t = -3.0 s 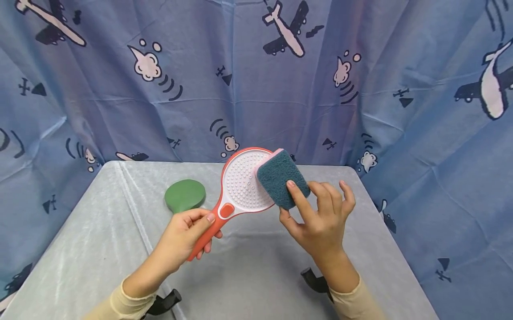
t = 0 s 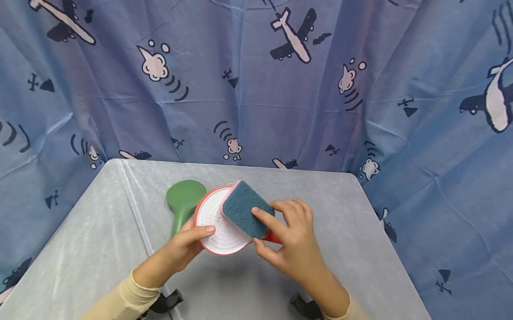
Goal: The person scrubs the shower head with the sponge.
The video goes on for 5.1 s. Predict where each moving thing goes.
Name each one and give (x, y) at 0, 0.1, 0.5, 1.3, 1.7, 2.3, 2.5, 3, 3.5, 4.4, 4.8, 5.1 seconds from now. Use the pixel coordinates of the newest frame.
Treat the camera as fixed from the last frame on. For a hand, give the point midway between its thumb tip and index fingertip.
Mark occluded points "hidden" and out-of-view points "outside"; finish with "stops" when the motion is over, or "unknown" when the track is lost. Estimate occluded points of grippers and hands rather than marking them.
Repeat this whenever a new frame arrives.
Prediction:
red and white shower head: (229, 228) (229, 232) (213, 213) (228, 195) (228, 194) (215, 189) (220, 200) (222, 208) (217, 186) (236, 219) (233, 210) (219, 209)
pink and teal sponge: (247, 209) (246, 210) (242, 210) (281, 188) (319, 174) (305, 178) (287, 183) (265, 195) (303, 174) (305, 173) (297, 177) (254, 209)
right hand: (264, 224) (263, 225) (259, 224) (290, 204) (323, 189) (313, 190) (293, 199) (279, 209) (313, 189) (317, 186) (304, 193) (274, 219)

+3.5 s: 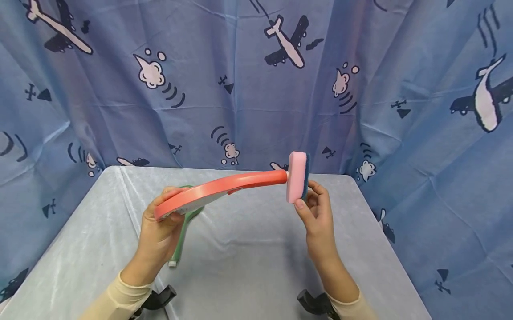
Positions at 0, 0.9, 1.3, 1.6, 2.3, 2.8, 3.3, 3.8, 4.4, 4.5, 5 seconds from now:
red and white shower head: (212, 190) (233, 223) (230, 214) (216, 213) (218, 208) (228, 204) (228, 209) (229, 212) (210, 192) (210, 192) (198, 181)
pink and teal sponge: (298, 177) (301, 176) (293, 180) (250, 212) (249, 206) (277, 190) (291, 186) (288, 188) (295, 180) (295, 180) (274, 204)
left hand: (185, 204) (213, 210) (213, 206) (213, 204) (221, 213) (219, 213) (217, 219) (216, 218) (181, 180) (183, 181) (179, 180)
right hand: (309, 191) (313, 188) (300, 195) (270, 222) (266, 218) (288, 200) (302, 194) (300, 195) (313, 189) (313, 189) (293, 212)

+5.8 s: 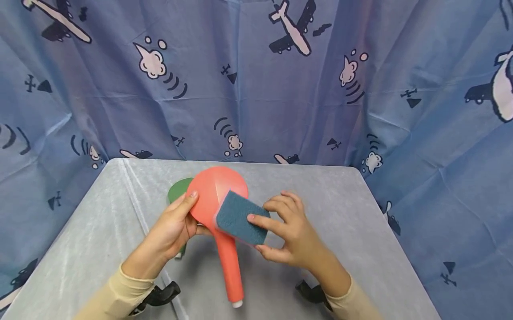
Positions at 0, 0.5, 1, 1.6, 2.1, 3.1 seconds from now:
red and white shower head: (212, 206) (221, 224) (230, 212) (241, 207) (245, 209) (244, 211)
pink and teal sponge: (242, 219) (250, 203) (271, 188) (290, 197) (287, 206) (285, 213)
left hand: (214, 190) (217, 207) (226, 197) (241, 192) (246, 197) (242, 202)
right hand: (260, 233) (266, 216) (285, 199) (303, 204) (300, 212) (299, 222)

